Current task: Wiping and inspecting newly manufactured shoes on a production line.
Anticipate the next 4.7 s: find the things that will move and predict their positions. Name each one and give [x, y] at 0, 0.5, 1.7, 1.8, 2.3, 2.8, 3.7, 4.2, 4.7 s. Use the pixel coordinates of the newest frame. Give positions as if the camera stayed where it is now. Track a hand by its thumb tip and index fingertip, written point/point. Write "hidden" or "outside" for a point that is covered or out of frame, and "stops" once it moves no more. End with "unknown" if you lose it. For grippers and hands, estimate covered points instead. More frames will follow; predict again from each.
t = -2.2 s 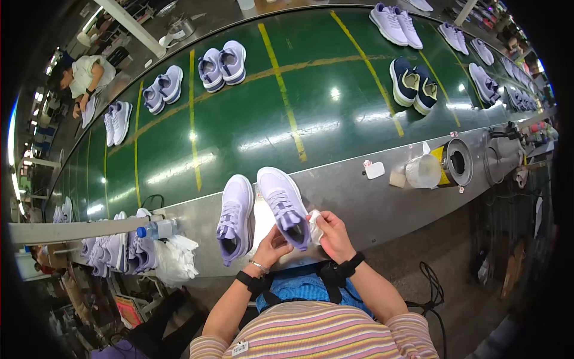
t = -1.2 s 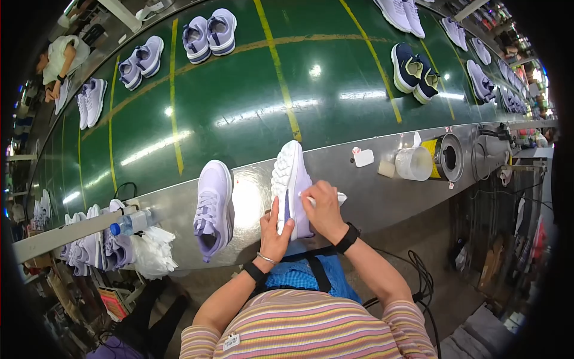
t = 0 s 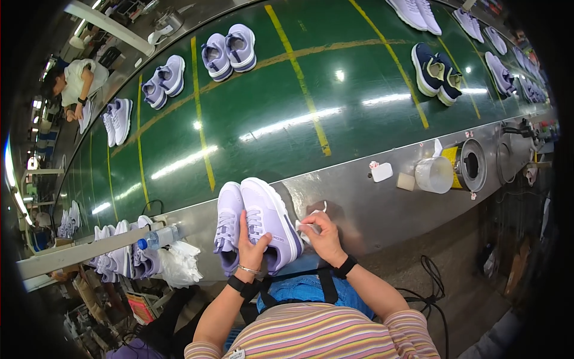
lavender sneaker: [272, 223] [271, 221] [250, 220] stops
lavender sneaker: [229, 226] [229, 226] [234, 250] [227, 254] [224, 254] [224, 255] [206, 272] [217, 267] [212, 255]
white wiping cloth: [308, 228] [310, 184] [233, 218] [224, 226] [226, 232] [230, 216] [212, 231] [223, 240] hidden
left hand: [269, 235]/[247, 213] [270, 242]/[251, 216] [224, 268]/[222, 245] [220, 275]/[215, 249] [217, 275]/[210, 249] [218, 281]/[197, 252] [196, 279]/[199, 257] [205, 260]/[213, 249] [207, 268]/[204, 247]
right hand: [303, 227]/[305, 222] [265, 185]/[266, 182] [231, 220]/[233, 215] [221, 229]/[223, 225] [225, 228]/[229, 225] [230, 216]/[231, 215] [212, 237]/[216, 237] [209, 262]/[210, 260] [200, 252]/[199, 247]

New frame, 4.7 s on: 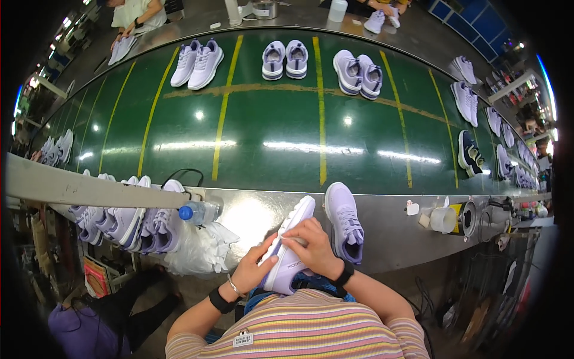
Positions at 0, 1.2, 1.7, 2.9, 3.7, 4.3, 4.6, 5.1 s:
lavender sneaker: [344, 222] [344, 222] [344, 222] [345, 218] [343, 220] [342, 220] [347, 223] [340, 245]
lavender sneaker: [287, 247] [284, 210] [273, 218] stops
white wiping cloth: hidden hidden [369, 244] [367, 221] [367, 220] [356, 234] [365, 231] [367, 215]
left hand: [275, 260]/[273, 237] [261, 214]/[280, 211] [244, 235]/[242, 229] [335, 240]/[329, 205] [334, 241]/[327, 207] [332, 239]/[328, 202] [323, 258]/[323, 216] [334, 268]/[343, 253]
right hand: [288, 240]/[288, 234] [296, 244]/[297, 242] [372, 220]/[372, 217] [349, 205]/[348, 203] [351, 210]/[349, 210] [348, 233]/[348, 227] [360, 218]/[359, 214] [360, 222]/[363, 219]

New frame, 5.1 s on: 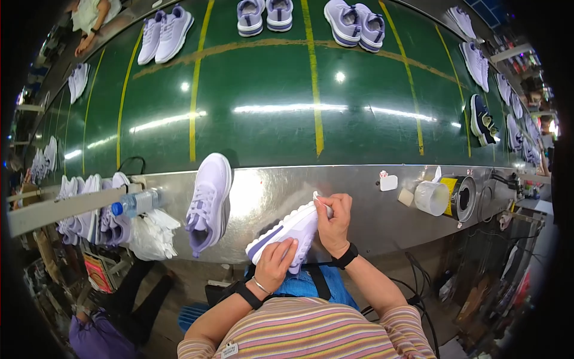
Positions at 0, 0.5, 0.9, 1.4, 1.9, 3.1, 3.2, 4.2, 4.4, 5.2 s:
lavender sneaker: [287, 235] [295, 232] [299, 232] [293, 236] [283, 242] [431, 108] stops
lavender sneaker: [209, 203] [209, 203] [209, 203] [209, 203] [209, 203] [209, 202] [210, 202] [401, 97] stops
white wiping cloth: [318, 199] [324, 217] [333, 243] [328, 236] [330, 229] [338, 221] stops
lavender sneaker: hidden hidden hidden hidden hidden [70, 225] [70, 225] [70, 225] [70, 225] [60, 250]
lavender sneaker: hidden hidden hidden hidden hidden [86, 220] [86, 220] [86, 220] [86, 220] [82, 252]
left hand: [287, 258]/[295, 242] [292, 259]/[299, 241] [281, 256]/[299, 246] [276, 251]/[289, 233] [274, 260]/[282, 253] [222, 239]/[205, 222] [209, 235]/[194, 220] [138, 266]/[131, 259] [102, 251]/[91, 238] [86, 288]/[76, 271]
right hand: [318, 204]/[321, 200] [314, 217]/[314, 216] [338, 212]/[339, 210] [325, 235]/[325, 231] [290, 238]/[289, 237] [293, 250]/[290, 232] [280, 260]/[274, 242] [351, 113]/[351, 99] [354, 130]/[352, 112] [266, 216]/[262, 194]

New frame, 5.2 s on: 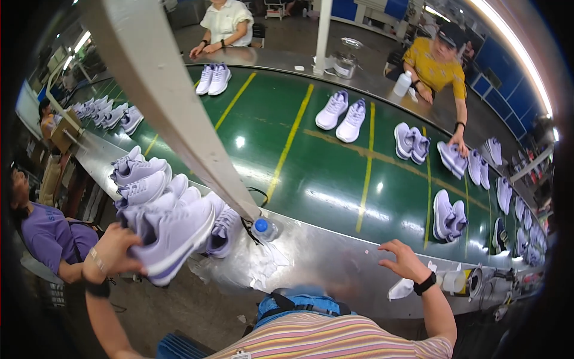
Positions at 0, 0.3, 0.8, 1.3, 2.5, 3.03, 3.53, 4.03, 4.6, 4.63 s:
white wiping cloth: [401, 288] [401, 288] [401, 288] [401, 288] [401, 288] [401, 288] [400, 280] [444, 273] [453, 271] [458, 275]
lavender sneaker: [152, 218] [260, 311] [352, 259] [323, 264] [317, 261] [309, 263] [302, 263] [300, 260] [310, 264] [314, 265]
lavender sneaker: [178, 239] [290, 328] [362, 264] [359, 270] [365, 272] [353, 269] [364, 272] stops
left hand: [144, 275]/[140, 249] [228, 358]/[221, 330] [341, 297]/[341, 285] [310, 277]/[311, 264] [301, 267]/[306, 258] [299, 273]/[300, 258] [282, 261]/[283, 242] [288, 253]/[286, 241] [314, 264]/[303, 241] [317, 263]/[304, 241]
right hand: [382, 263]/[381, 250] [370, 289]/[367, 279] [353, 286]/[362, 271] [358, 287]/[359, 276] [362, 286]/[362, 274] [349, 289]/[359, 271] [399, 269]/[402, 265] [438, 275]/[437, 275] [452, 276]/[452, 274] [459, 278]/[459, 275]

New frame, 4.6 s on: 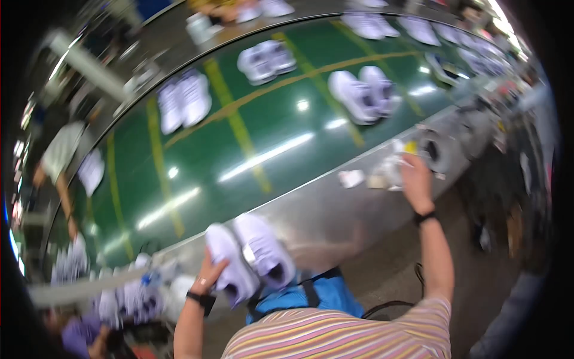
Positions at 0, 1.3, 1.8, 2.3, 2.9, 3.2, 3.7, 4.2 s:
white wiping cloth: [399, 163] [237, 256] [246, 287] [238, 272] [228, 252] [228, 243] [220, 245] [210, 271]
lavender sneaker: [231, 263] [235, 283] [232, 281] [232, 266] [240, 279] [244, 283] [239, 289] [222, 317]
left hand: [229, 262]/[213, 246] [228, 280]/[224, 258] [225, 277]/[219, 256] [217, 277]/[227, 266] [222, 281]/[229, 274] [220, 279]/[234, 276] [215, 279]/[229, 275] [206, 298]/[221, 308]
right hand: [406, 165]/[403, 159] [231, 256]/[229, 255] [243, 285]/[242, 284] [239, 269]/[238, 265] [225, 259]/[224, 257] [216, 258]/[214, 256] [216, 264]/[213, 264] [222, 291]/[218, 288]

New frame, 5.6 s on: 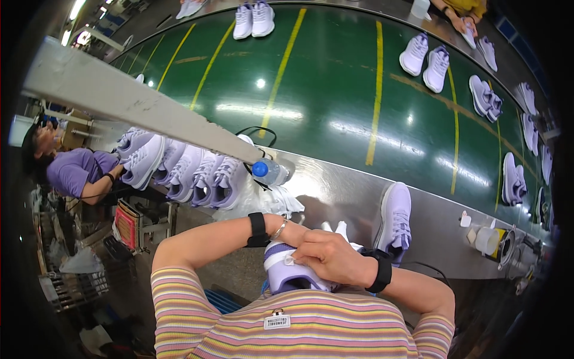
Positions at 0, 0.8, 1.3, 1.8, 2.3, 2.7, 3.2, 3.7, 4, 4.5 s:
white wiping cloth: [339, 235] [364, 224] [401, 268] [426, 259] [413, 257] [394, 221] [428, 236] stops
lavender sneaker: [294, 267] [330, 188] [336, 186] [348, 193] [348, 193] [348, 193] [348, 193] [359, 203] [395, 173] [431, 129]
lavender sneaker: [395, 223] [395, 223] [395, 223] [397, 221] [394, 211] [388, 211] [395, 213] [409, 205] [436, 191] [451, 146]
left hand: [318, 246]/[313, 253] [313, 170]/[339, 179] [322, 179]/[340, 183] [389, 249]/[398, 223] [384, 220]/[382, 206] [383, 226]/[379, 214] [375, 226]/[376, 202] [361, 214]/[359, 195] [401, 180]/[400, 169] [428, 163]/[434, 155]
right hand: [300, 258]/[298, 256] [378, 219]/[380, 214] [428, 239]/[428, 237] [438, 250]/[438, 244] [417, 253]/[418, 246] [397, 223]/[398, 220] [414, 247]/[419, 231] [415, 232]/[415, 213] [446, 212]/[446, 192] [449, 177]/[450, 167]

